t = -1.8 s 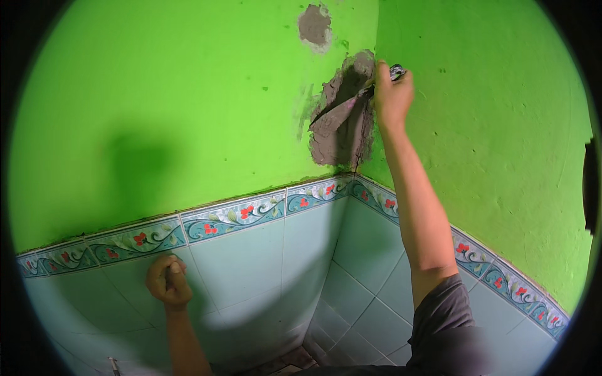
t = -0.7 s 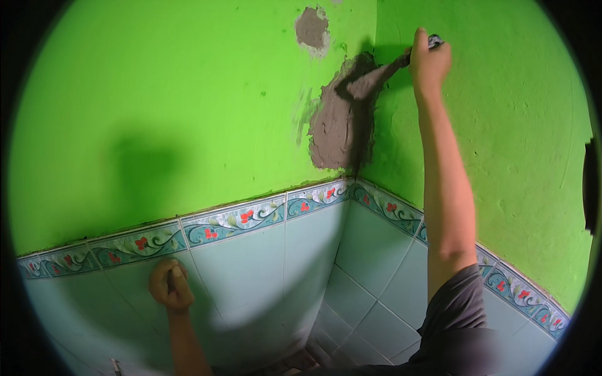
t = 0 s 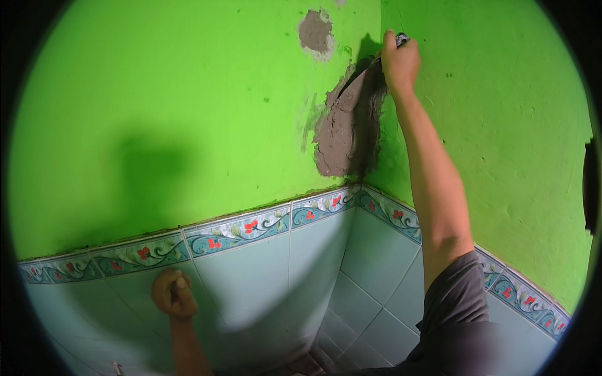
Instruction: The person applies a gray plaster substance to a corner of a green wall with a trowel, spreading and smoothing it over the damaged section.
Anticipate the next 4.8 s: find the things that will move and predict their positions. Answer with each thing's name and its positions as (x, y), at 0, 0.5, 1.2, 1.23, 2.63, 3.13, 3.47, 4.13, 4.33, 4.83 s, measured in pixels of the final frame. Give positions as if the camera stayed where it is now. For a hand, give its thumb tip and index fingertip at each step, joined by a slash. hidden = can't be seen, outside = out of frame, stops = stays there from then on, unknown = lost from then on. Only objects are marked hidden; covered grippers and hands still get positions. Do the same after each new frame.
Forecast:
pointed trowel with dark handle: (368, 73) (370, 51) (374, 132) (373, 132) (370, 65) (372, 49) (387, 44) (374, 116) (373, 100) (377, 64)
right hand: (388, 33)/(397, 47) (385, 8)/(395, 18) (391, 90)/(400, 102) (392, 87)/(401, 100) (376, 18)/(390, 33) (377, 4)/(388, 16) outside/(409, 6) (386, 72)/(398, 88) (384, 55)/(396, 71) (383, 19)/(397, 31)

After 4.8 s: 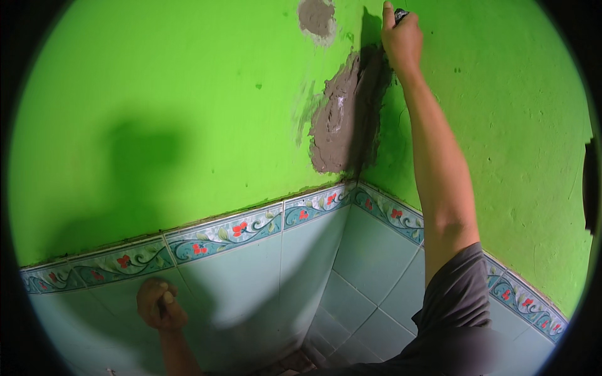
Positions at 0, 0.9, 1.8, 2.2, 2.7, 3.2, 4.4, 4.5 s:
pointed trowel with dark handle: (378, 55) (374, 115) (383, 54) (392, 43) (362, 103) (369, 56) (363, 57) (368, 48)
right hand: (388, 8)/(401, 22) (384, 67)/(398, 81) (393, 7)/(405, 19) outside/(418, 4) (376, 49)/(392, 67) (377, 4)/(394, 22) (368, 6)/(386, 24) outside/(391, 16)

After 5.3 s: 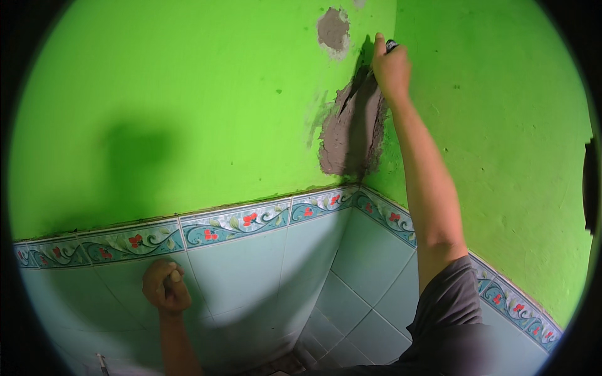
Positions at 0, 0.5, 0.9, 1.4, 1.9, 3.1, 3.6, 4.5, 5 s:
pointed trowel with dark handle: (367, 82) (381, 55) (363, 107) (382, 61) (370, 141) (376, 74) (390, 67) (380, 123) (382, 100)
right hand: (376, 38)/(390, 55) (402, 8)/(410, 23) (375, 59)/(388, 75) (403, 15)/(410, 31) (387, 90)/(395, 109) (387, 31)/(399, 49) (414, 22)/(421, 39) (404, 76)/(411, 92) (402, 56)/(412, 74)

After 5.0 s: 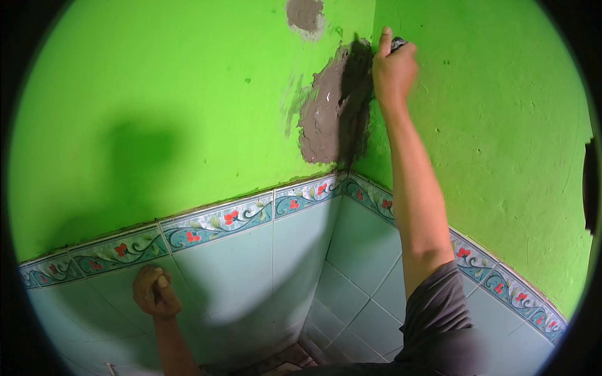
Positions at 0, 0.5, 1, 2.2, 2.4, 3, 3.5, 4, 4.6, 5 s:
pointed trowel with dark handle: (367, 81) (367, 53) (382, 84) (378, 39) (383, 65) (364, 72) (359, 114) (361, 75) (360, 40) (378, 45)
right hand: (385, 33)/(397, 51) (379, 3)/(395, 21) (400, 22)/(413, 44) outside/(407, 6) (404, 4)/(415, 25) (382, 20)/(395, 40) (385, 53)/(395, 75) (385, 24)/(393, 47) outside/(390, 6) outside/(409, 14)

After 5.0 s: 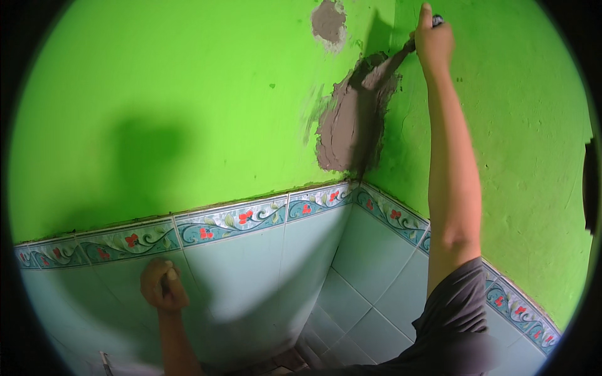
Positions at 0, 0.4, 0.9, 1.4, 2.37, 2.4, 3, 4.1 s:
pointed trowel with dark handle: (397, 59) (368, 91) (388, 54) (380, 119) (395, 81) (397, 81) (378, 92) (359, 124)
right hand: (423, 10)/(428, 30) (389, 43)/(398, 65) (415, 9)/(418, 33) (402, 66)/(412, 85) (418, 33)/(426, 53) (419, 34)/(427, 54) (389, 42)/(403, 61) (360, 69)/(383, 79)

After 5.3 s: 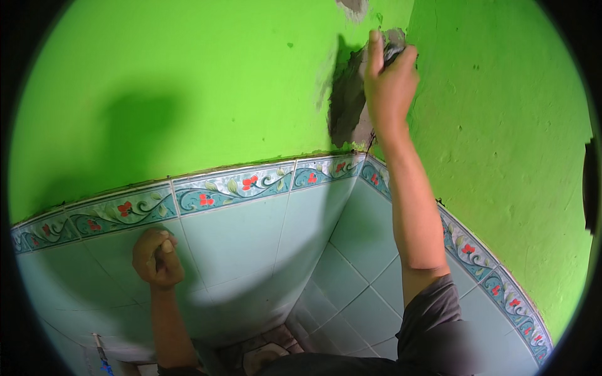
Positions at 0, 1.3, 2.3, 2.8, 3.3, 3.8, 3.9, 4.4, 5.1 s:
pointed trowel with dark handle: (365, 89) (381, 81) (397, 56) (384, 98) (390, 73) (366, 50) (360, 28) (387, 100) (368, 54)
right hand: (370, 38)/(393, 58) (381, 29)/(400, 49) (401, 3)/(415, 19) (375, 47)/(399, 57) (386, 17)/(410, 34) (336, 36)/(373, 38) (334, 13)/(371, 18) (377, 60)/(402, 61) outside

